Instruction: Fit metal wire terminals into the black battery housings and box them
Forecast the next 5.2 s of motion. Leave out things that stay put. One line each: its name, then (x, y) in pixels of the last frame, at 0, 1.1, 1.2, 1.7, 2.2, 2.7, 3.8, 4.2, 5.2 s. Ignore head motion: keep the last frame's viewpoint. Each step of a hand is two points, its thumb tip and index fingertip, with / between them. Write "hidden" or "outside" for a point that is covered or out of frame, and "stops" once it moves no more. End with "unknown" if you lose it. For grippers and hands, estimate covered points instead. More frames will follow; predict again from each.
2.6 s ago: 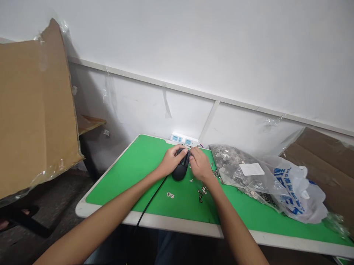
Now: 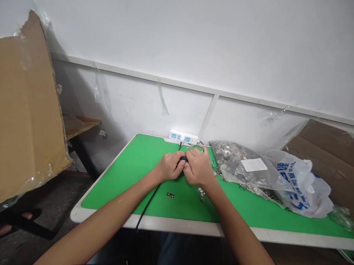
black battery housing: (183, 162) (193, 148) (200, 147) (182, 145) (180, 141) (180, 142) (181, 142) (181, 143) (183, 142)
left hand: (184, 161)/(187, 158) (181, 153)/(180, 146) (184, 153)/(182, 158) (184, 148)/(185, 168) (182, 145)/(183, 145) (178, 146)/(178, 148) (178, 149)/(179, 144) (177, 149)/(179, 145) (180, 154)/(181, 145)
right hand: (184, 163)/(184, 163) (194, 148)/(195, 145) (203, 143)/(204, 141) (189, 146)/(189, 150) (181, 154)/(180, 150) (183, 164)/(177, 159) (182, 164)/(176, 157) (182, 164)/(175, 159) (182, 166)/(184, 169)

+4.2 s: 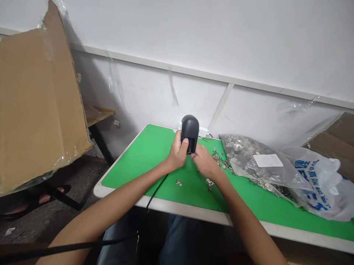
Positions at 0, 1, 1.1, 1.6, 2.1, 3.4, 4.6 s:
black battery housing: (190, 133) (193, 132) (193, 132) (191, 134) (190, 135) (198, 133) (198, 134)
left hand: (186, 138)/(188, 135) (189, 143)/(190, 134) (189, 143)/(190, 135) (186, 143)/(189, 136) (185, 143)/(188, 137) (196, 135)/(192, 148) (197, 137)/(192, 149)
right hand: (190, 154)/(183, 149) (190, 156)/(192, 158) (190, 156)/(193, 159) (188, 156)/(191, 159) (188, 155)/(189, 158) (200, 136)/(195, 150) (200, 136)/(195, 151)

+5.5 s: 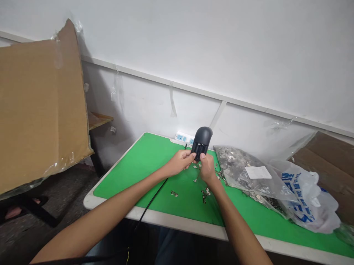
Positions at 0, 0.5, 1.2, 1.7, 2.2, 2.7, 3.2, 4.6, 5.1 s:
black battery housing: (201, 142) (203, 142) (208, 143) (208, 153) stops
left hand: (199, 153)/(194, 163) (199, 153)/(195, 163) (196, 150)/(193, 163) (191, 145)/(187, 160) (192, 157)/(192, 153) (192, 156)/(191, 154) (191, 156)/(190, 152) (192, 155)/(193, 151) (191, 155)/(193, 151)
right hand: (202, 154)/(194, 163) (203, 154)/(196, 163) (202, 157)/(195, 163) (200, 154)/(193, 159) (198, 149)/(195, 155) (199, 148)/(196, 159) stops

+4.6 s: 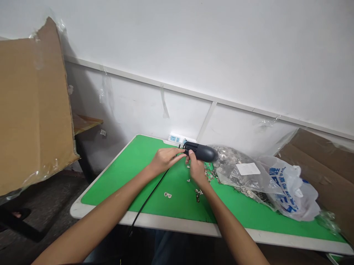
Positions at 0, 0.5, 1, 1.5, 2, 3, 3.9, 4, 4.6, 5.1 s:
black battery housing: (201, 152) (201, 151) (199, 149) (198, 152) (197, 149) (198, 159) (198, 157) (197, 158) (198, 159) (195, 158)
left hand: (184, 156)/(185, 152) (183, 155)/(185, 152) (184, 155)/(184, 151) (183, 154)/(185, 151) (182, 153)/(186, 144) (183, 155)/(182, 148) (180, 153)/(183, 150) (180, 154)/(184, 150) (180, 156)/(184, 152) (180, 154)/(184, 148)
right hand: (190, 148)/(188, 161) (190, 148)/(188, 161) (191, 146)/(187, 160) (189, 147)/(187, 162) (192, 148)/(186, 159) (187, 155)/(187, 155) (184, 154)/(189, 151) (184, 154)/(190, 151) (183, 157)/(191, 151) (182, 157)/(191, 149)

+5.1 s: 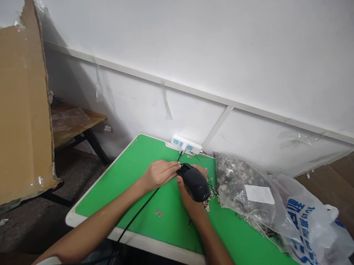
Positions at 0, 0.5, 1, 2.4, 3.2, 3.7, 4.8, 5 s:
black battery housing: (194, 181) (193, 182) (193, 183) (191, 169) (181, 174) (176, 173) (184, 235) (182, 256)
left hand: (177, 174)/(183, 167) (176, 175)/(185, 168) (175, 175)/(185, 169) (178, 172)/(181, 167) (183, 182)/(185, 167) (178, 172)/(184, 165) outside/(180, 263) outside
right hand: (179, 178)/(191, 168) (177, 179)/(191, 168) (177, 179)/(191, 169) (196, 170)/(187, 161) (192, 170)/(178, 169) (189, 168)/(171, 164) (206, 216)/(186, 210) (210, 241)/(183, 225)

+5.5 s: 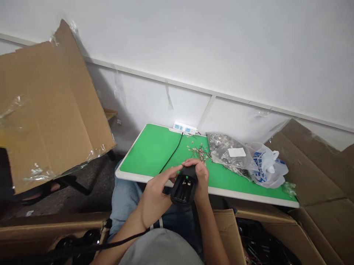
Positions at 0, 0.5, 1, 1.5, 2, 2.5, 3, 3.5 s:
black battery housing: (185, 186) (187, 187) (183, 174) (191, 171) (199, 172) (195, 167) (191, 159) (186, 160)
left hand: (176, 184)/(182, 169) (179, 189)/(181, 179) (181, 180)/(175, 167) (184, 179)/(187, 173) (191, 175)/(192, 172) (189, 166)/(190, 166) (186, 159)/(186, 160) (179, 161)/(177, 160)
right hand: (198, 164)/(186, 167) (192, 169)/(180, 175) (193, 173)/(183, 170) (199, 185)/(187, 165) (226, 169)/(198, 162) (216, 161)/(193, 159) (212, 154)/(190, 152) (196, 159)/(187, 138)

